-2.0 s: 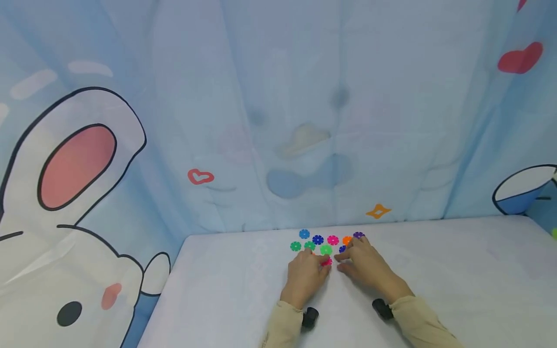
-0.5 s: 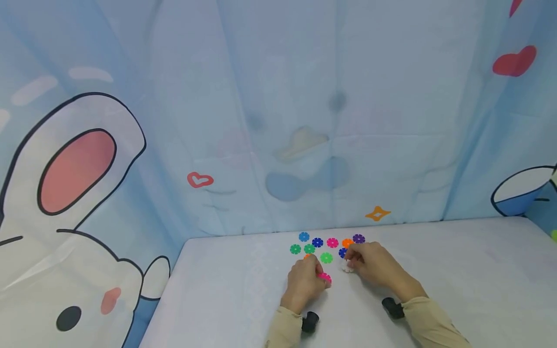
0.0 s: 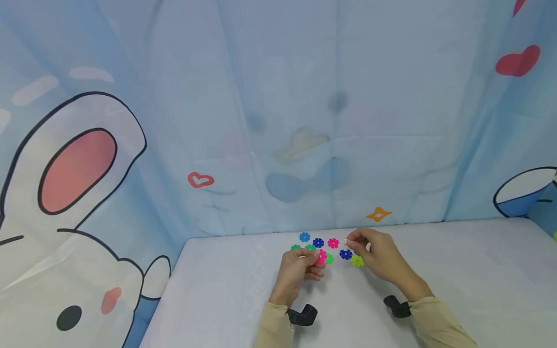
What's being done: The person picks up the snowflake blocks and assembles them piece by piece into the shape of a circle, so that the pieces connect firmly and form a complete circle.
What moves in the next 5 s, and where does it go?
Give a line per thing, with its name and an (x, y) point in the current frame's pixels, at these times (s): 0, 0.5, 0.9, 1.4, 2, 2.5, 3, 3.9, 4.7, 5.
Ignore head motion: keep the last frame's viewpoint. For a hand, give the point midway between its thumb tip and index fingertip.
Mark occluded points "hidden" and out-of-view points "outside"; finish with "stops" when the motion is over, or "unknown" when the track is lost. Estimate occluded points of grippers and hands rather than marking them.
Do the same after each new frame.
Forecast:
pink snowflake block: (320, 257) (324, 247) (326, 247) (328, 249) (320, 247) (309, 243) (312, 243) (319, 247) (328, 244) (329, 245)
white snowflake block: (346, 243) (337, 240) (336, 242) (335, 242) (328, 241) (315, 235) (318, 235) (328, 240) (339, 239) (340, 241)
light green snowflake block: (329, 259) (329, 259) (329, 259) (329, 259) (329, 259) (326, 257) (334, 272) (344, 256) (352, 233) (354, 233)
left hand: (335, 252) (335, 244) (337, 244) (340, 244) (333, 242) (321, 237) (324, 237) (333, 241) (338, 238) (339, 241)
right hand: (361, 243) (355, 238) (354, 239) (353, 240) (348, 237) (340, 270) (344, 273) (355, 258) (362, 228) (365, 228)

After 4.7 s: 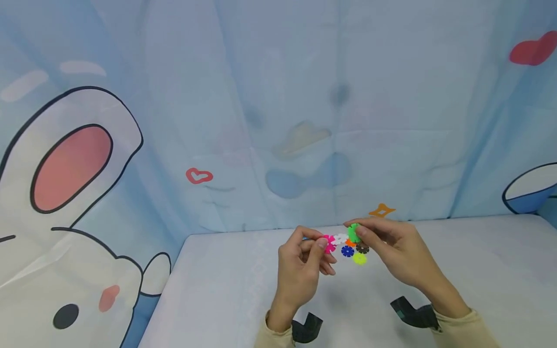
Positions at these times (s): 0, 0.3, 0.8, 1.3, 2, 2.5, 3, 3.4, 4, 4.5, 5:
pink snowflake block: (329, 244) (330, 245) (331, 245) (331, 246) (335, 270) (331, 262) (332, 265) (334, 267) (337, 272) (335, 275) (336, 277)
white snowflake block: (340, 239) (341, 241) (342, 241) (342, 241) (335, 255) (328, 249) (329, 253) (332, 254) (336, 258) (334, 261) (335, 263)
light green snowflake block: (354, 232) (356, 233) (354, 232) (351, 234) (337, 243) (326, 237) (326, 240) (328, 242) (335, 245) (336, 248) (337, 250)
yellow snowflake block: (359, 258) (359, 258) (359, 258) (359, 258) (359, 258) (359, 258) (356, 263) (350, 233) (347, 234) (346, 238) (343, 241)
left hand: (340, 238) (341, 240) (341, 240) (343, 241) (351, 243) (339, 238) (340, 241) (342, 241) (348, 242) (349, 245) (353, 246)
right hand: (365, 227) (368, 227) (367, 229) (363, 229) (356, 232) (374, 255) (371, 259) (365, 231) (362, 230) (362, 237) (359, 238)

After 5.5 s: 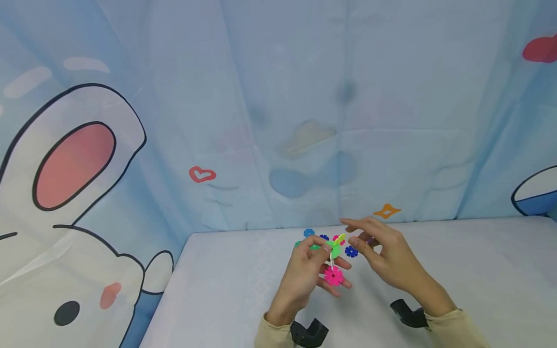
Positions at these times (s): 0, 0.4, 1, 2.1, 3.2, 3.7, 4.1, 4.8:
pink snowflake block: (334, 276) (329, 273) (334, 275) (336, 277) (334, 283) (336, 283) (335, 286) (350, 288)
white snowflake block: (332, 263) (326, 259) (330, 262) (333, 264) (333, 270) (334, 270) (333, 273) (344, 275)
light green snowflake block: (334, 249) (326, 247) (329, 249) (333, 250) (337, 257) (338, 258) stops
yellow snowflake block: (339, 240) (330, 236) (333, 238) (337, 238) (342, 248) stops
dark blue snowflake block: (352, 251) (351, 250) (351, 258) (352, 248) (353, 238) (352, 237) (352, 241) (345, 237)
right hand: (358, 231) (363, 260) (365, 270) (365, 243) (367, 233) (367, 233) (364, 234) (370, 226)

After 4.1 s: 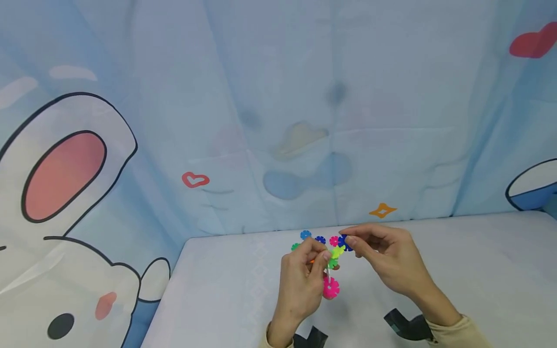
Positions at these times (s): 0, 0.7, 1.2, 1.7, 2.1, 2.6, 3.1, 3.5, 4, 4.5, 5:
pink snowflake block: (330, 288) (346, 290) (347, 283) (353, 273) (353, 276) (361, 285) (368, 298) (371, 305) (365, 308) (362, 309) (357, 309)
white snowflake block: (328, 276) (340, 277) (338, 273) (342, 268) (341, 270) (349, 276) (354, 287) (356, 292) (351, 297) (349, 297) (343, 297)
light green snowflake block: (332, 263) (335, 264) (330, 261) (329, 263) (327, 265) (335, 271) (341, 279) (343, 283) (338, 287) (336, 288) (332, 289)
yellow snowflake block: (337, 252) (336, 250) (326, 250) (323, 252) (321, 252) (329, 257) (337, 264) (339, 269) (335, 271) (332, 273) (330, 275)
dark blue snowflake block: (346, 243) (340, 238) (323, 238) (317, 242) (318, 242) (328, 246) (336, 251) (339, 256) (336, 259) (334, 261) (334, 263)
brown snowflake block: (361, 248) (361, 248) (362, 249) (366, 256) (366, 254) (348, 234) (345, 241) (344, 246) (341, 249) stops
left hand: (345, 251) (349, 247) (340, 243) (334, 239) (336, 240) (342, 243) (347, 247) (349, 251) (347, 253) stops
right hand: (358, 235) (365, 227) (370, 253) (374, 259) (374, 258) (362, 233) (358, 239) (359, 244) (356, 246) (354, 248) (353, 251)

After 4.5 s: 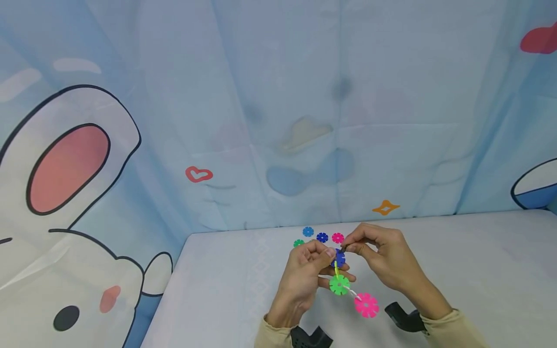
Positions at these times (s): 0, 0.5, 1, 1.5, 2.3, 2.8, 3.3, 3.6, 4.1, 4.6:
pink snowflake block: (366, 305) (361, 305) (349, 304) (354, 304) (361, 314) (351, 309) (349, 308) (349, 309) (346, 314) (324, 248)
white snowflake block: (352, 293) (347, 293) (338, 291) (342, 291) (347, 300) (340, 296) (338, 294) (337, 296) (335, 296) (312, 248)
light green snowflake block: (339, 284) (336, 285) (329, 282) (332, 281) (336, 289) (331, 285) (329, 286) (329, 287) (328, 286) (300, 249)
yellow snowflake block: (336, 270) (334, 271) (330, 267) (332, 267) (335, 273) (332, 271) (331, 270) (331, 273) (330, 271) (291, 242)
dark blue snowflake block: (339, 257) (338, 259) (337, 257) (338, 255) (340, 261) (338, 261) (338, 261) (339, 262) (338, 260) (284, 237)
brown snowflake block: (343, 247) (343, 249) (344, 246) (354, 239) (344, 251) (341, 251) (340, 251) (341, 253) (340, 250) (283, 227)
left hand: (349, 250) (348, 251) (346, 250) (346, 250) (349, 252) (348, 251) (349, 250) (350, 251) (346, 247) (297, 227)
right hand: (358, 245) (357, 247) (354, 245) (367, 235) (359, 247) (356, 247) (356, 249) (358, 250) (354, 242) (349, 249)

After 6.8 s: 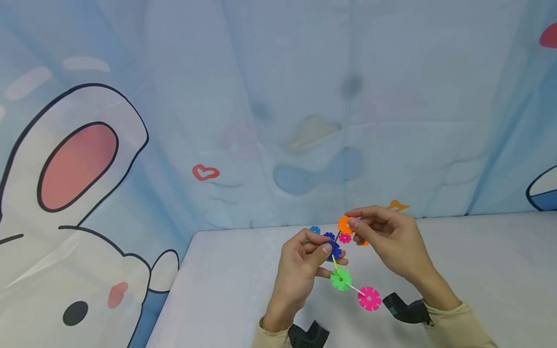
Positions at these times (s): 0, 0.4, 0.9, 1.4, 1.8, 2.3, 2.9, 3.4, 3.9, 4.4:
pink snowflake block: (369, 299) (362, 304) (358, 299) (365, 305) (371, 306) (352, 254) (339, 253) (332, 254) (340, 256) (344, 261)
white snowflake block: (355, 288) (350, 294) (349, 292) (354, 298) (357, 297) (338, 253) (328, 257) (321, 256) (327, 258) (332, 262)
light green snowflake block: (341, 279) (338, 283) (338, 282) (341, 287) (343, 287) (325, 253) (316, 260) (310, 258) (315, 261) (318, 264)
yellow snowflake block: (335, 264) (335, 268) (336, 269) (337, 272) (337, 271) (314, 243) (304, 254) (298, 252) (303, 254) (306, 256)
dark blue snowflake block: (334, 250) (334, 253) (337, 255) (338, 259) (336, 256) (305, 237) (295, 246) (288, 245) (291, 247) (296, 248)
brown snowflake block: (337, 237) (339, 241) (341, 244) (341, 247) (339, 244) (303, 224) (291, 234) (284, 234) (287, 233) (293, 235)
orange snowflake block: (346, 225) (347, 228) (349, 230) (347, 234) (345, 232) (303, 214) (291, 223) (283, 223) (285, 223) (292, 224)
left hand: (346, 241) (346, 244) (349, 244) (350, 249) (347, 241) (322, 230) (308, 226) (299, 225) (299, 223) (304, 224)
right hand: (363, 219) (362, 222) (365, 224) (364, 230) (361, 226) (355, 232) (344, 249) (354, 231) (322, 247) (317, 255)

